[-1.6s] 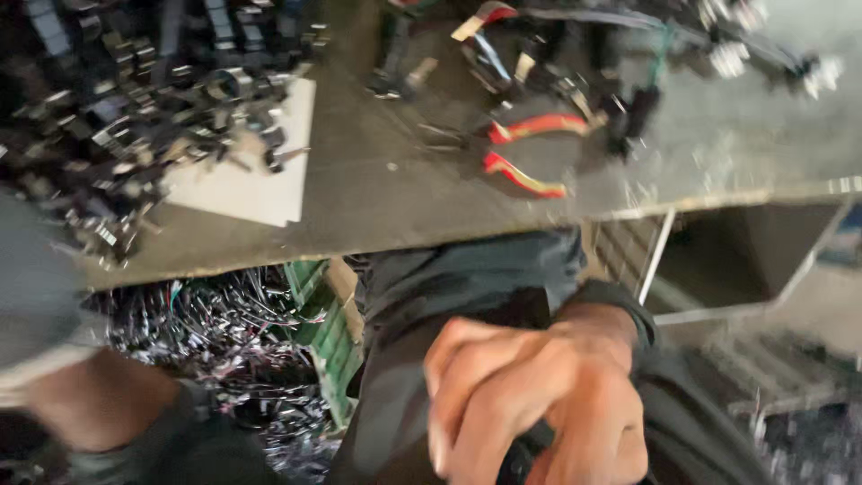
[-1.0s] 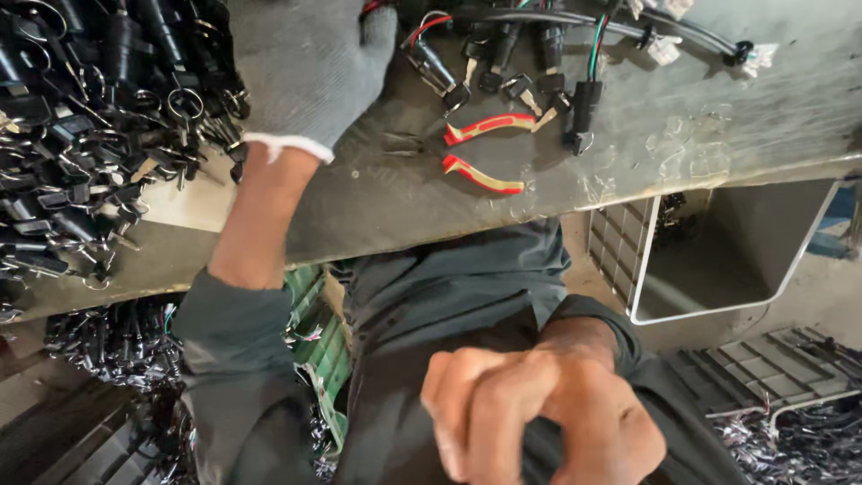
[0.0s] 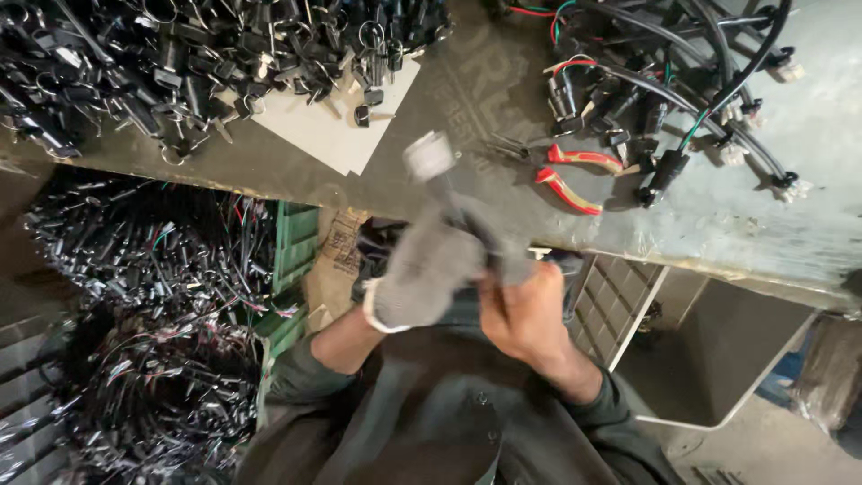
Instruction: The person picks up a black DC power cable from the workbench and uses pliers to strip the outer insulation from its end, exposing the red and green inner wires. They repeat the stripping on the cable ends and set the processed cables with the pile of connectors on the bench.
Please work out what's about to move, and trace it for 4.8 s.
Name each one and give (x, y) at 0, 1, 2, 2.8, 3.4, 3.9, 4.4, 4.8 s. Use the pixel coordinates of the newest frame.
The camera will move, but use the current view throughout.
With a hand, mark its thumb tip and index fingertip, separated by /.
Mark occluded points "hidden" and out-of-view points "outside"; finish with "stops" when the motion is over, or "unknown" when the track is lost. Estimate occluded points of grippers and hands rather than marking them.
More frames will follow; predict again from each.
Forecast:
red and yellow pliers: (556, 167) (556, 167) (556, 167) (556, 167) (569, 182) (530, 225) (522, 225) (523, 234)
black cable with key switch: (469, 226) (517, 181) (478, 133) (505, 131) (547, 115) (594, 180) (553, 153) (573, 153)
left hand: (459, 252)/(495, 234) (499, 201)/(524, 198) (519, 219)/(509, 167) (510, 219)/(521, 211) (486, 193)/(500, 184) (473, 216)/(476, 205) (501, 251)/(491, 180) (475, 228)/(488, 185)
right hand: (491, 269)/(488, 253) (574, 215)/(586, 178) (524, 231)/(515, 231) (507, 234)/(503, 205) (539, 206)/(569, 180) (502, 202)/(540, 200) (516, 230)/(531, 204) (518, 237)/(534, 222)

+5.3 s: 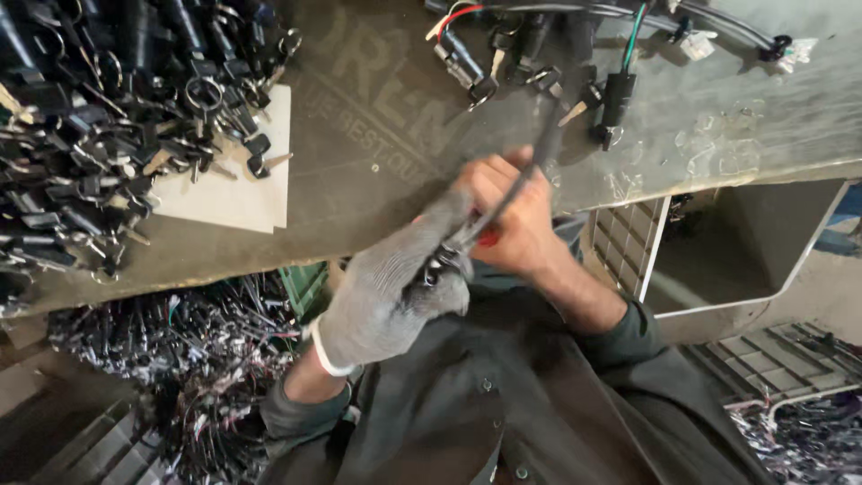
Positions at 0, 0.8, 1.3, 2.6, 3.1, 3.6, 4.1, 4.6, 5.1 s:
red and yellow pliers: (482, 232) (456, 148) (475, 143) stops
black cable with key switch: hidden hidden (471, 158) (378, 235) (589, 326) (413, 153) (307, 231) (345, 237) (402, 166)
left hand: (457, 278)/(452, 197) (260, 144)/(167, 61) (455, 213)/(429, 146) (346, 225)/(351, 195) (574, 351)/(586, 310) (412, 219)/(430, 185) (417, 236)/(416, 213) (455, 239)/(439, 209) (471, 242)/(472, 194)
right hand: (436, 215)/(468, 199) (447, 150)/(470, 76) (520, 124)/(514, 103) (436, 248)/(440, 233) (758, 244)/(710, 322) (521, 180)/(474, 168) (460, 240)/(459, 180) (468, 237)/(461, 195) (473, 230)/(459, 214)

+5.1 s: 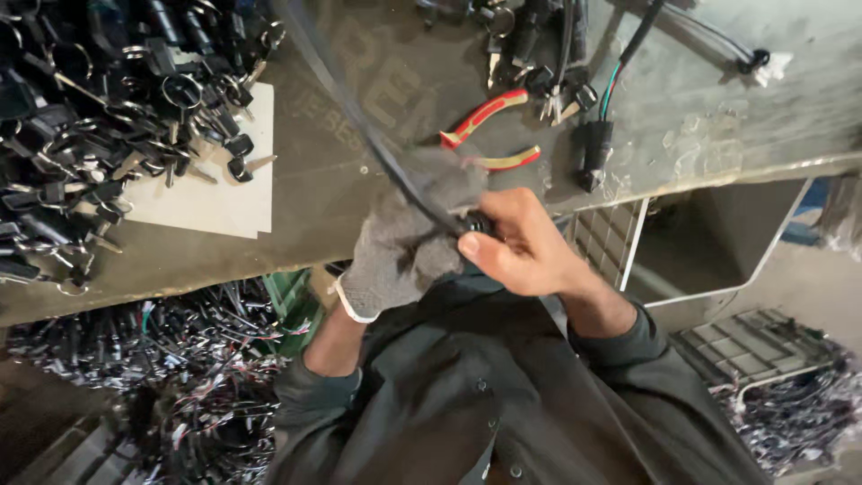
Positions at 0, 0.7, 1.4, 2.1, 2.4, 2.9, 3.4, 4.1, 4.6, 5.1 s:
red and yellow pliers: (471, 144) (471, 144) (542, 157) (463, 205) (475, 218) (474, 235) (466, 227) (479, 236) (456, 157) (471, 149)
black cable with key switch: (393, 168) (440, 128) (496, 134) (472, 162) (503, 170) (498, 153) (537, 192) (552, 217) (74, 294) hidden
left hand: (465, 244)/(466, 197) (455, 222)/(463, 200) (413, 239)/(435, 208) (444, 272)/(404, 197) (443, 252)/(394, 203) (421, 241)/(412, 200) (462, 298)/(449, 208) (453, 314)/(455, 224) (203, 234)/(73, 180) (353, 174)/(276, 91)
right hand: (467, 232)/(452, 216) (468, 214)/(456, 186) (486, 191)/(494, 164) (440, 210)/(449, 181) (436, 212)/(475, 199) (456, 244)/(463, 210) (414, 218)/(463, 192) (419, 217)/(457, 210) (440, 174)/(463, 107) (546, 9)/(534, 3)

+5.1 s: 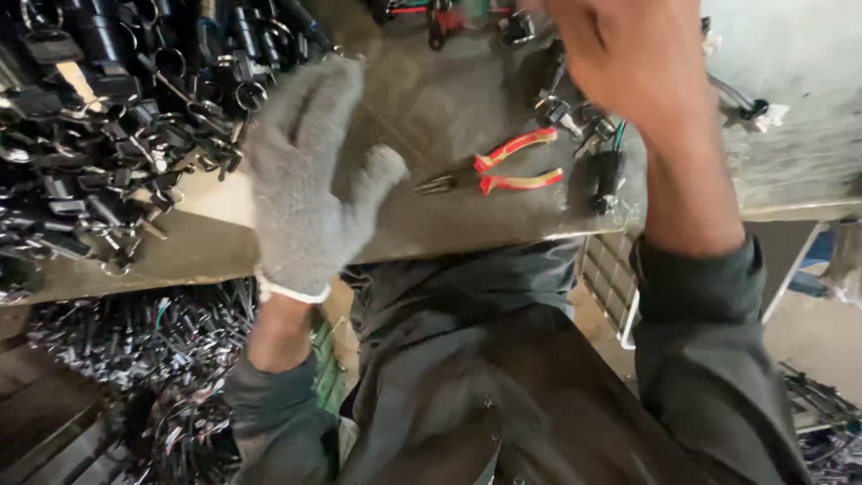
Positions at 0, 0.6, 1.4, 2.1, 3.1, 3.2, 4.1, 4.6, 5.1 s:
red and yellow pliers: (498, 168) (498, 168) (498, 168) (498, 168) (498, 168) (498, 168) (498, 168) (498, 168) (573, 178)
black cable with key switch: (545, 34) (466, 249) (529, 268) (468, 205) (388, 178) (434, 159) (391, 228) (418, 127) (502, 152)
left hand: (391, 182)/(336, 104) (428, 253)/(446, 230) (519, 277)/(523, 255) (446, 254)/(468, 252) (467, 238)/(438, 195) (455, 241)/(422, 184) (480, 302)/(488, 269) (430, 210)/(436, 179) (429, 250)/(450, 218)
right hand: (571, 54)/(560, 48) (495, 282)/(481, 270) (616, 302)/(540, 270) (621, 151)/(597, 120) (477, 237)/(475, 196) (478, 232)/(471, 195) (490, 300)/(449, 253) (446, 267)/(469, 178) (515, 220)/(508, 175)

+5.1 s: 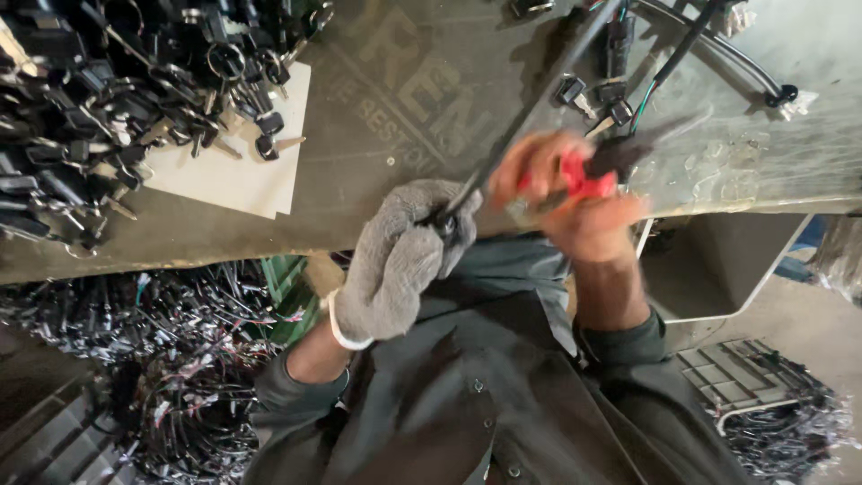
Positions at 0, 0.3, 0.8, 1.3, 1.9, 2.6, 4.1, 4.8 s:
red and yellow pliers: (590, 171) (484, 213) (485, 207) (504, 235) (497, 224) (485, 239) (518, 138) (518, 138)
black cable with key switch: (512, 137) (577, 191) (495, 146) (498, 137) (531, 165) (530, 155) hidden hidden
black cable with key switch: hidden hidden hidden hidden hidden hidden outside (401, 265)
left hand: (428, 243)/(451, 207) (439, 263)/(446, 207) (461, 255)/(421, 176) (449, 232)/(424, 165) (477, 269)/(429, 198) (436, 224)/(431, 186) (274, 130)/(139, 58) (407, 212)/(415, 188)
right hand: (521, 211)/(514, 160) (455, 216)/(489, 192) (468, 210)/(475, 174) (462, 215)/(505, 213) (458, 213)/(492, 203) (461, 253)/(490, 218) (486, 18)/outside (407, 321)/(395, 310)

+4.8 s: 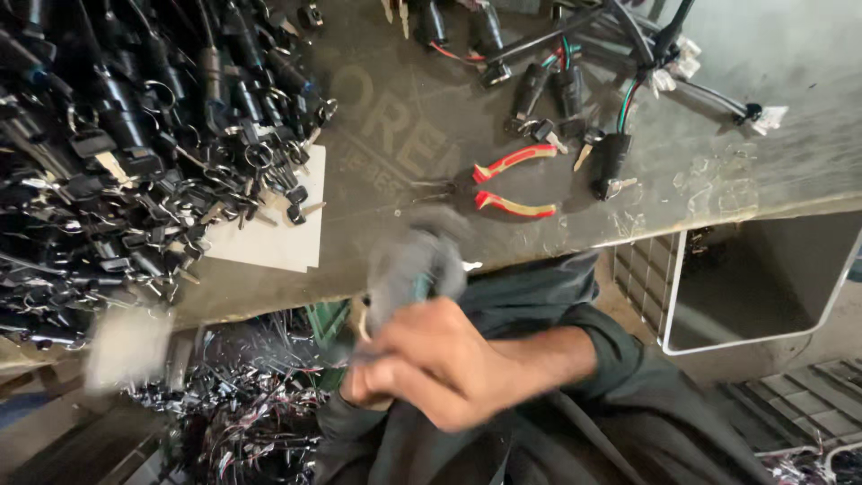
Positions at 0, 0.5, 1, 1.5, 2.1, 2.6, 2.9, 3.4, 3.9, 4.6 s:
black cable with key switch: (411, 303) (337, 264) (546, 310) (407, 223) (353, 284) (356, 237) (360, 228) (417, 190) (383, 291) (417, 178)
left hand: (418, 256)/(426, 233) (395, 276)/(383, 257) (541, 325)/(503, 284) (427, 284)/(453, 269) (457, 274)/(439, 251) (456, 262)/(440, 239) (451, 259)/(440, 243) (463, 264)/(448, 219) (475, 334)/(484, 306) (414, 242)/(422, 220)
right hand: (406, 350)/(398, 341) (447, 313)/(458, 257) (849, 273)/(707, 337) (475, 204)/(443, 149) (491, 261)/(455, 224) (465, 263)/(452, 222) (464, 259)/(458, 229) (473, 263)/(460, 257) (492, 315)/(456, 283) (467, 223)/(494, 161)

